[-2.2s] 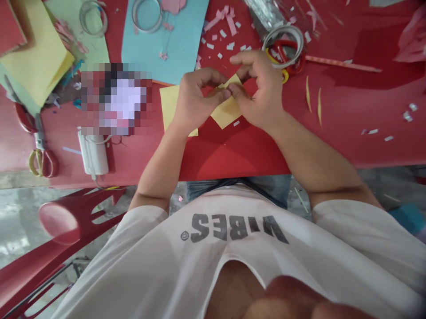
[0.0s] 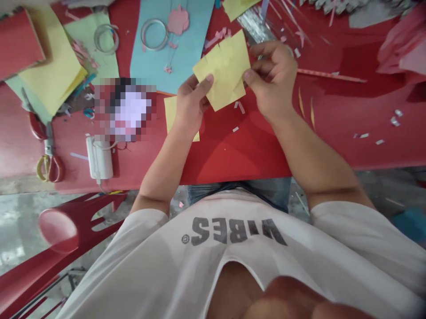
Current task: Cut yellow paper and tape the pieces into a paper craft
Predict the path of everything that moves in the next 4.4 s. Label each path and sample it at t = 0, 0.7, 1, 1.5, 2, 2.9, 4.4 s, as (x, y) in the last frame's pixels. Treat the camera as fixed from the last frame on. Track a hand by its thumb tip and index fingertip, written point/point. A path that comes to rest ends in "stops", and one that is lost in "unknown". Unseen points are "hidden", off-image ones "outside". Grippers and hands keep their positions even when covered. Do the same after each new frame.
yellow paper piece: (224, 70) (200, 68) (207, 71) (218, 90) (208, 82) (186, 64) (176, 59)
scissors with yellow and red handles: (270, 71) (270, 71) (269, 68) (268, 76) (270, 73) (276, 58) hidden
white tape roll: hidden (299, 46) (322, 38) stops
left hand: (213, 77)/(212, 70) (200, 68)/(196, 73) (204, 76)/(199, 71) (215, 94)/(208, 79) unknown
right hand: (245, 71)/(250, 55) (298, 47)/(299, 45) (275, 63)/(287, 48) (268, 83)/(280, 57) unknown

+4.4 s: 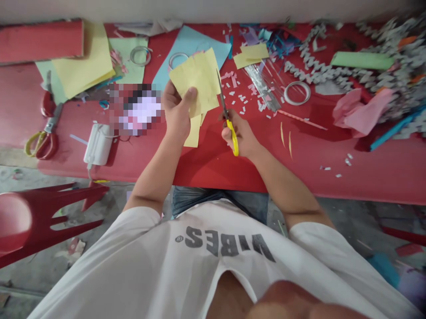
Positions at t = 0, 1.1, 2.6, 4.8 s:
yellow paper piece: (196, 82) (184, 74) (205, 86) (205, 88)
left hand: (195, 91)/(196, 69) (179, 85)/(169, 73) (202, 99)/(191, 85) (204, 93)/(193, 86)

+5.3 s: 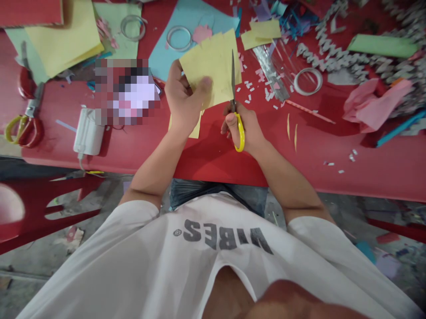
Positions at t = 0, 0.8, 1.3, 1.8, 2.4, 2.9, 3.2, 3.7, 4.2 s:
yellow paper piece: (211, 68) (210, 68) (210, 68) (209, 69) (207, 68) (210, 72) (212, 75) (213, 79) (214, 80)
left hand: (210, 78)/(196, 65) (208, 76)/(198, 64) (208, 75)/(197, 63) (209, 75)/(198, 58) (206, 73)/(195, 62) (207, 75)/(198, 62) (213, 77)/(201, 64) (217, 81)/(204, 70) (217, 81)/(206, 72)

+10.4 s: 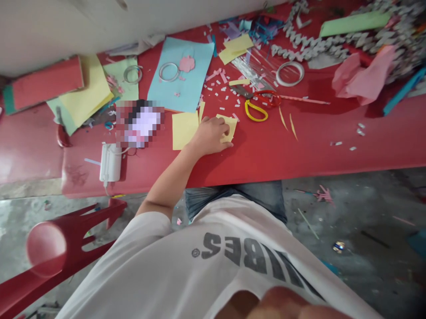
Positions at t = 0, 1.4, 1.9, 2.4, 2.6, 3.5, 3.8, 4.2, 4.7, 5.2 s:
yellow paper piece: (225, 129) (227, 127) (227, 127) (226, 123) stops
white tape roll: (290, 74) (290, 74) (290, 74) (290, 74) (289, 73) (241, 96) (240, 96) (242, 93) (240, 96) (237, 98)
left hand: (229, 143)/(226, 136) (217, 139)/(228, 138) (217, 136)/(224, 139) (216, 125)/(225, 123) (216, 121)/(224, 121) (228, 118)/(227, 97) (224, 118)/(228, 103) (222, 118)/(226, 105) (230, 120)/(227, 97) (225, 112)/(223, 115)

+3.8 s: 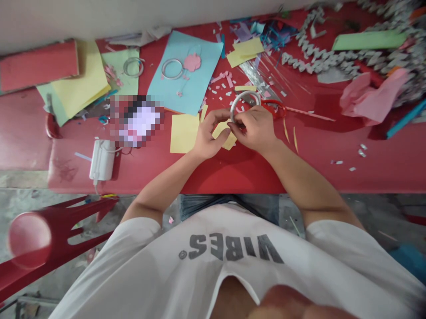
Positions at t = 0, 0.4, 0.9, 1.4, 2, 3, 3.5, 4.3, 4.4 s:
white tape roll: (246, 106) (248, 103) (246, 106) (243, 108) (266, 100) stops
small piece of white tape: hidden hidden hidden hidden (202, 97) (243, 118) (247, 117) (245, 113) (245, 114)
left hand: (227, 128)/(232, 113) (225, 127)/(230, 114) (232, 130)/(232, 106) (229, 121)/(226, 124) (198, 101)/(201, 99) (235, 129)/(243, 122) (228, 120)/(246, 121) (224, 112)/(240, 117) (224, 114)/(242, 118)
right hand: (230, 125)/(233, 123) (233, 120)/(237, 122) (232, 122)/(237, 124) (231, 125)/(236, 128) (251, 99)/(260, 107) (240, 122)/(244, 130) (243, 120)/(246, 129) (243, 117)/(242, 115) (243, 117)/(242, 117)

